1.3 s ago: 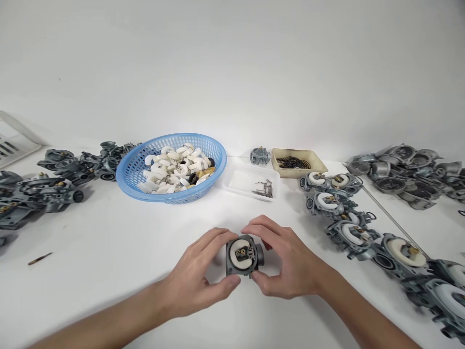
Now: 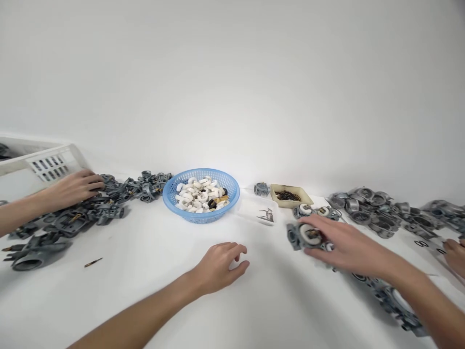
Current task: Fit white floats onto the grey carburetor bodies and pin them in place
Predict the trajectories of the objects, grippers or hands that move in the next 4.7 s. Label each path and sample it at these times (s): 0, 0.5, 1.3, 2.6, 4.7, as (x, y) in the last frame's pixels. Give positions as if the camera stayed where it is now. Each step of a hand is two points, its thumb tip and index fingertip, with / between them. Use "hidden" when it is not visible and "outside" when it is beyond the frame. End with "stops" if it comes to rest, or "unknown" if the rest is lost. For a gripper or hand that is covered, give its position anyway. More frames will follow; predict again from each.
grey carburetor with white float fitted: (307, 236) (366, 222) (366, 236) hidden (368, 241)
left hand: (246, 262)/(246, 256) (246, 265)/(248, 261) (246, 265)/(250, 259) (249, 279)/(248, 266) unknown
right hand: (307, 247)/(297, 227) (361, 229)/(361, 216) (357, 240)/(365, 233) unknown

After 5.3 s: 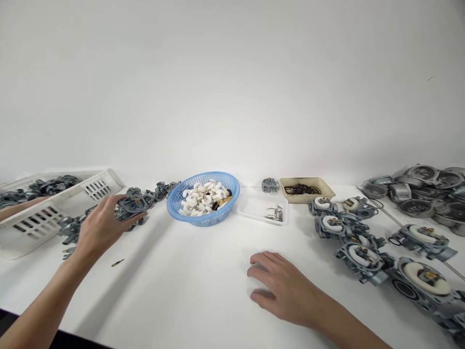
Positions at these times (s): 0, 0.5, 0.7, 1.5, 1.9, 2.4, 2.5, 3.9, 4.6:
grey carburetor body: (131, 207) (245, 271) (254, 266) (249, 268) (249, 265) (249, 268) (249, 267) stops
left hand: (144, 210)/(127, 197) (254, 299)/(246, 248) (263, 295)/(254, 242) (250, 303)/(254, 243) (239, 290)/(253, 242) (238, 281)/(250, 246) (238, 281)/(250, 248) unknown
right hand: (257, 291)/(256, 287) (262, 272)/(251, 254) (269, 267)/(260, 254) (271, 272)/(265, 266) (262, 279)/(252, 242) (261, 292)/(253, 256) (261, 293)/(253, 258) (262, 288)/(249, 248) (257, 273)/(254, 240)

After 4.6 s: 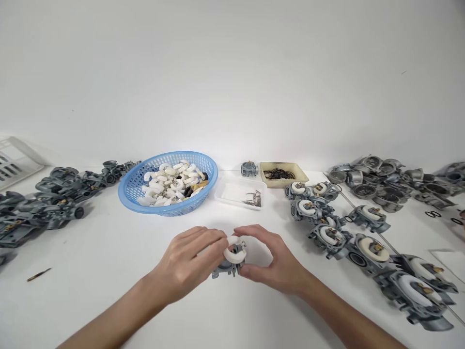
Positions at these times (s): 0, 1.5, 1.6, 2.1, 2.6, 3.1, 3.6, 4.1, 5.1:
white plastic float: (235, 253) (224, 254) stops
left hand: (220, 247)/(229, 248) (227, 263)/(227, 239) (227, 263)/(227, 237) (229, 262)/(230, 242) (230, 264)/(230, 243) (230, 265)/(230, 243) (230, 265)/(230, 242) (225, 265)/(229, 240) (221, 264)/(225, 241)
right hand: (239, 269)/(235, 232) (236, 279)/(229, 240) (236, 279)/(229, 239) (235, 279)/(229, 240) (240, 258)/(233, 247) (240, 264)/(235, 257) (240, 266)/(232, 255) (241, 264)/(233, 256) (241, 263)/(236, 258)

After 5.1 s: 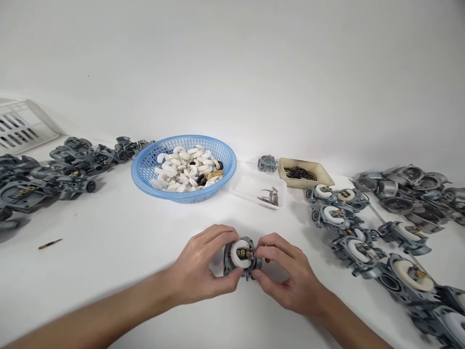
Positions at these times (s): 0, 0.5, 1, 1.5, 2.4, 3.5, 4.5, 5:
right hand: (260, 267)/(255, 261) (260, 267)/(256, 261) (260, 266)/(256, 257) (258, 268)/(254, 254) (259, 268)/(256, 263) (258, 261)/(251, 249) stops

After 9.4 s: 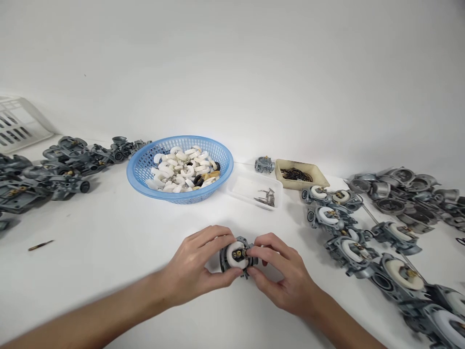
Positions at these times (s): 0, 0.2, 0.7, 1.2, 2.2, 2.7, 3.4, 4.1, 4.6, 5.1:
white plastic float: (237, 255) (237, 255) (231, 256) (228, 254) (231, 253) (235, 255) stops
left hand: (238, 264)/(238, 242) (239, 265)/(238, 240) (232, 265)/(232, 241) (225, 262)/(231, 239) (231, 260)/(235, 238) (234, 264)/(238, 241) (238, 266)/(238, 241) (238, 266)/(236, 242) (233, 265)/(238, 243) (234, 264)/(239, 242)

